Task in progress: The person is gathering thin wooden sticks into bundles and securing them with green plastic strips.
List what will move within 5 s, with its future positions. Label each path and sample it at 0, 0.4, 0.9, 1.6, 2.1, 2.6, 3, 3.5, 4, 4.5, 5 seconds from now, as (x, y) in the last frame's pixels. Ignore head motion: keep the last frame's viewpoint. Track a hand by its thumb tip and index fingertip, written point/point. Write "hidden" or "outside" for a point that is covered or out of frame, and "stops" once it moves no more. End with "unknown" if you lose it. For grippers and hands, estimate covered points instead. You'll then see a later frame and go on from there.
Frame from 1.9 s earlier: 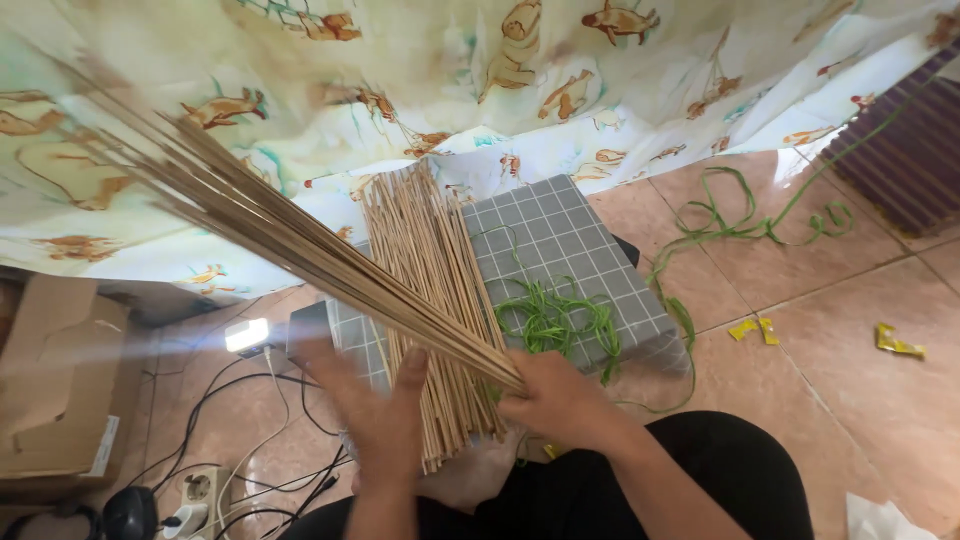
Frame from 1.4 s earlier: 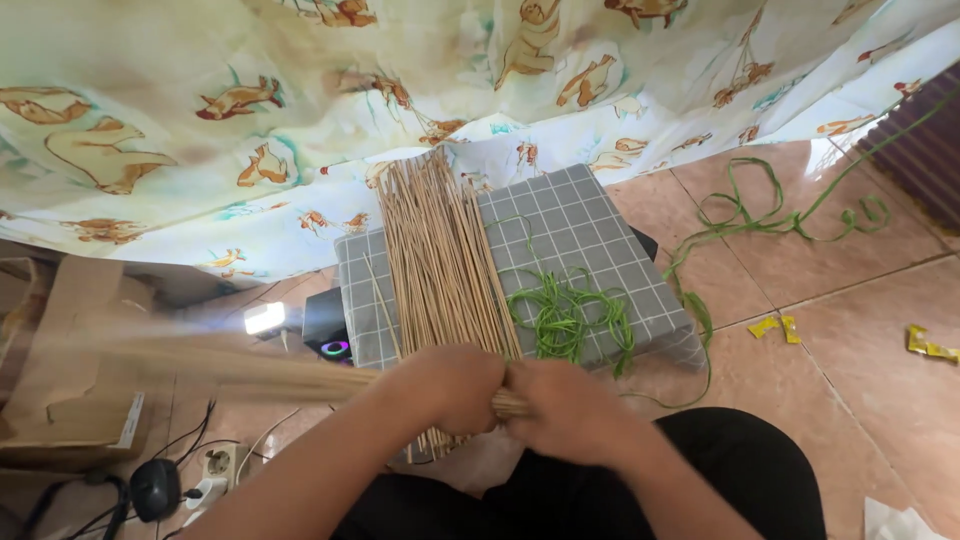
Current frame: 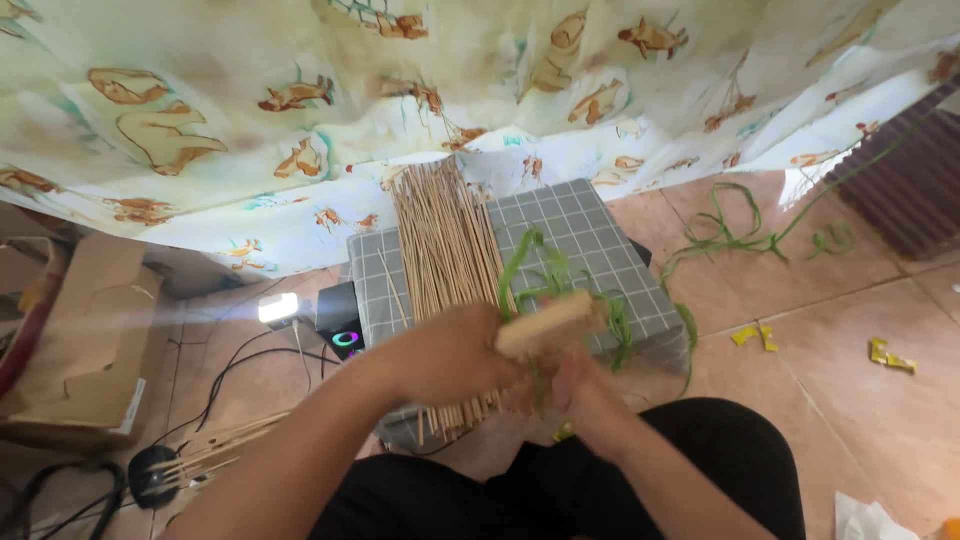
bundle of thin wooden sticks: (367, 387) (261, 390) (246, 424) (267, 439) (309, 448) (313, 436) (267, 437) (319, 451) (310, 462) (353, 472) (291, 502)
green plastic strip: (528, 270) (531, 360) (508, 364) (552, 389) (538, 396) (557, 428) (511, 383) (530, 394) (530, 391) (552, 431) (523, 425)
left hand: (513, 387)/(515, 386) (479, 362)/(465, 369) (448, 366)/(437, 375) (470, 379)/(461, 382) (505, 425)/(488, 419) (518, 423)/(503, 432) (472, 384)/(465, 392) (496, 422)/(483, 414) (507, 414)/(485, 403) (531, 448)/(510, 431) (503, 449)/(482, 437)
right hand: (559, 347)/(542, 306) (569, 411)/(549, 373) (545, 429)/(543, 422) (559, 442)/(534, 394) (533, 434)/(535, 436) (552, 365)/(550, 370) (574, 459)/(569, 442) (531, 454)/(520, 455) (549, 427)/(529, 408) (542, 389)/(542, 399) (555, 433)/(555, 422)

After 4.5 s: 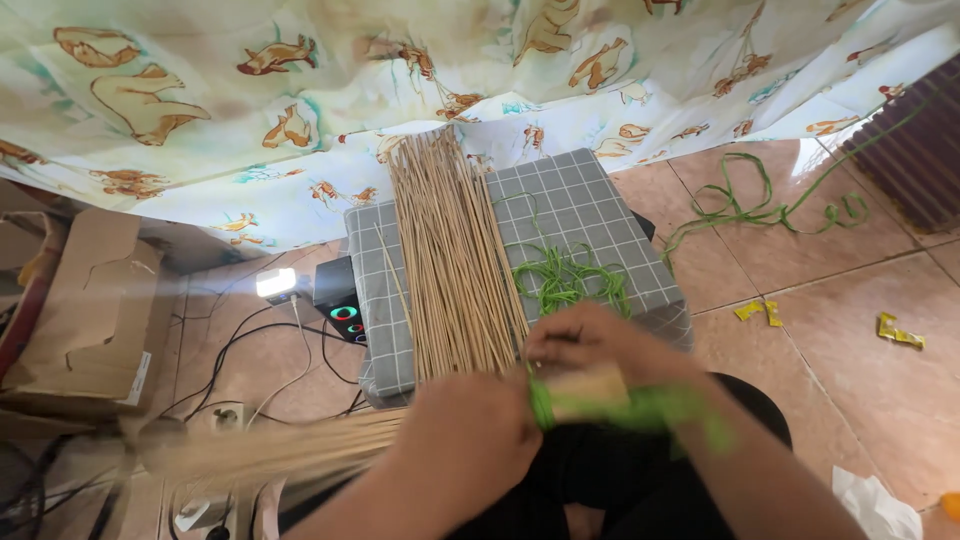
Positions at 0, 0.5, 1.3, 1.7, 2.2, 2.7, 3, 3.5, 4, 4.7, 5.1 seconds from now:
bundle of thin wooden sticks: (345, 441) (285, 469) (479, 440) (485, 410) (498, 422) (492, 423) (486, 416) (488, 416) (500, 413) (487, 411) (482, 405)
green plastic strip: (546, 402) (517, 396) (478, 300) (482, 288) (485, 310) (518, 333) (506, 335) (504, 326) (516, 313) stops
left hand: (525, 419)/(504, 401) (497, 419)/(476, 407) (511, 310)/(509, 311) (488, 276)/(497, 307) (479, 287)/(499, 307) (532, 316)/(540, 295) (490, 286)/(481, 255) (478, 281)/(481, 301) (495, 294)/(494, 321) (496, 326)/(504, 325) (483, 311)/(501, 309)
right hand: (537, 360)/(536, 371) (549, 404)/(549, 392) (535, 303)/(529, 306) (519, 277)/(515, 304) (534, 287)/(521, 303) (502, 313)/(492, 315) (504, 309)/(489, 301) (500, 325)/(485, 320) (538, 277)/(519, 299) (521, 288)/(505, 307) (508, 328)/(496, 338)

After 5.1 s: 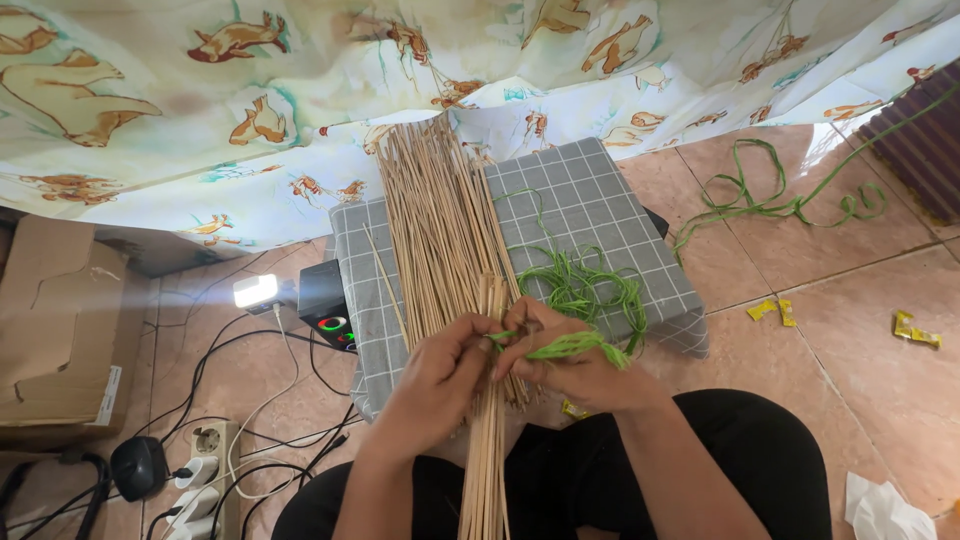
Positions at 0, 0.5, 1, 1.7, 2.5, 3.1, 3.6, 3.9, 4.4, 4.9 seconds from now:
green plastic strip: (518, 342) (525, 327) (521, 328) (522, 352) (504, 336) (517, 339) (530, 341) (523, 341) (507, 351) (490, 355)
left hand: (483, 345)/(504, 341) (505, 358)/(499, 352) (496, 340)/(497, 328) (511, 365)/(518, 380) (502, 343)/(512, 349) (494, 344)/(505, 343) (498, 344)/(509, 347) (492, 341)/(506, 345) (502, 352)/(512, 346) (453, 329)/(452, 293)
right hand: (514, 372)/(499, 380) (513, 325)/(504, 323) (514, 318)/(512, 315) (526, 328)/(520, 262) (529, 351)/(528, 356) (543, 339)/(562, 359) (619, 340)/(597, 316) (581, 352)/(577, 314) (528, 359)/(512, 334) (554, 358)/(531, 316)

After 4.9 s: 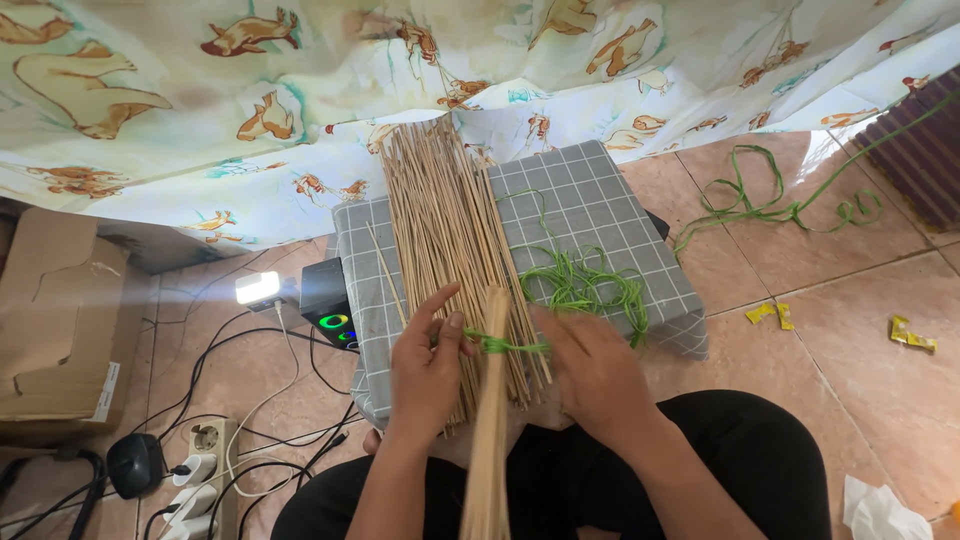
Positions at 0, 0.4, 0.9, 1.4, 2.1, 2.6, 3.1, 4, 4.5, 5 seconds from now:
bundle of thin wooden sticks: (487, 457) (531, 447) (670, 214) (636, 223) stops
bundle of thin wooden sticks: hidden hidden hidden hidden hidden hidden hidden (406, 262) (405, 267) (395, 280)
green plastic strip: (495, 345) (556, 306) (772, 366) (657, 344) (657, 327) (658, 313) stops
left hand: (459, 320)/(458, 285) (438, 320)/(443, 288) (402, 310)/(402, 289) (418, 328)/(429, 303) (428, 327)/(394, 308) (430, 313)/(411, 325) (433, 300)/(409, 307) (425, 293)/(411, 296) (433, 295)/(415, 293) (416, 289)/(418, 287)
right hand: (557, 350)/(535, 308) (548, 349)/(542, 341) (741, 352)/(768, 316) (651, 285)/(661, 257) (604, 301)/(626, 270) (553, 348)/(548, 323) (486, 375)/(482, 331) (462, 406)/(458, 355) stops

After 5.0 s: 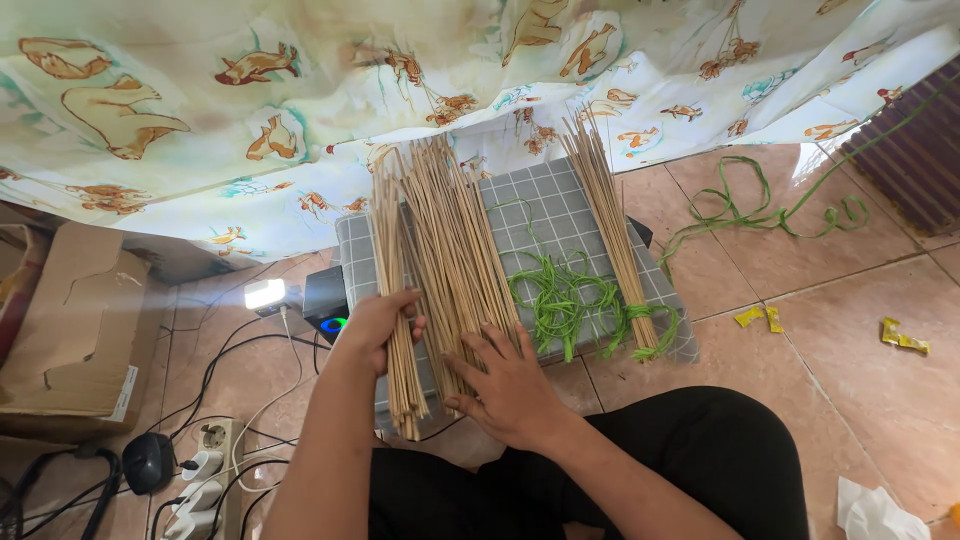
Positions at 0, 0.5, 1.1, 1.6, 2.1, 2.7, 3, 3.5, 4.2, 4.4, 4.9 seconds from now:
bundle of thin wooden sticks: (393, 285) (409, 285) (341, 187) (302, 182) (326, 180) (377, 188) (384, 192) (388, 233) (297, 252) (290, 260) (270, 216)
small bunch of a few wooden sticks: hidden hidden hidden hidden (497, 277) (496, 268) (498, 266) (521, 268) hidden hidden hidden
left hand: (413, 293)/(416, 292) (438, 315)/(436, 311) (407, 279)/(394, 280) (390, 269)/(378, 266) (397, 263)/(386, 287) (416, 259)/(398, 293) (414, 256)/(403, 291) (436, 293)/(444, 316) (423, 294)/(424, 289) (421, 301)/(431, 297) (435, 291)/(436, 285)
right hand: (448, 398)/(449, 354) (449, 396)/(450, 348) (446, 395)/(450, 346) (474, 351)/(483, 316) (504, 334)/(508, 300) (504, 326)/(512, 291) (514, 307)/(513, 289) (579, 354)/(569, 325) (517, 357)/(503, 335) (537, 340)/(493, 329) (516, 331)/(504, 304)

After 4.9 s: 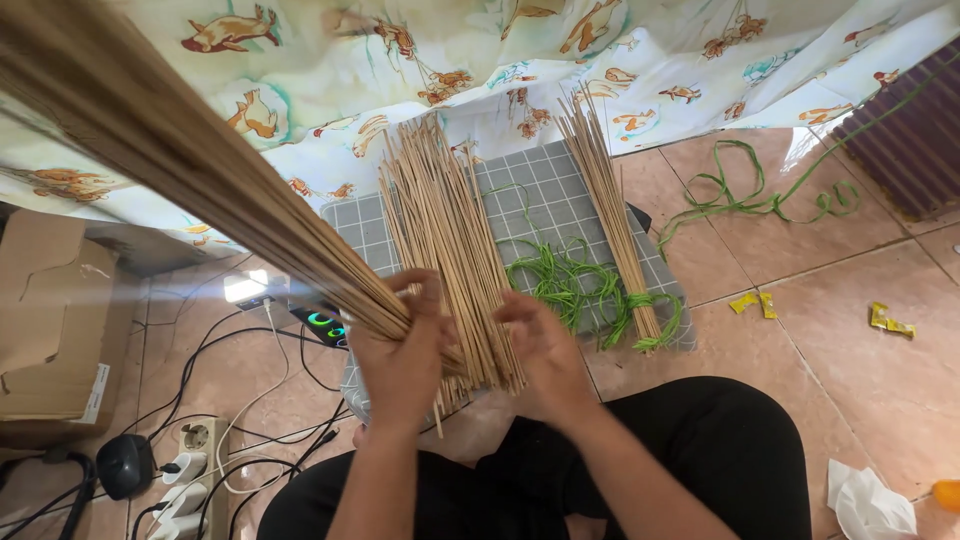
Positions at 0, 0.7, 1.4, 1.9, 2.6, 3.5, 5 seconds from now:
bundle of thin wooden sticks: (240, 202) (341, 154) (352, 151) (332, 150) (396, 181) (229, 190) (227, 192)
green plastic strip: hidden (525, 225) (546, 192) (522, 169) (487, 249) (621, 233) (617, 287)
left hand: (427, 283)/(427, 275) (400, 260)/(399, 246) (409, 260)/(410, 249) (420, 264)/(418, 247) (471, 281)/(460, 241) (351, 264)/(353, 257) (403, 272)/(413, 262)
right hand: (514, 322)/(500, 294) (534, 216)/(547, 207) (578, 66)/(581, 67) (595, 59)/(602, 17) (497, 300)/(458, 292) (862, 183)/(853, 178) (494, 330)/(489, 299)

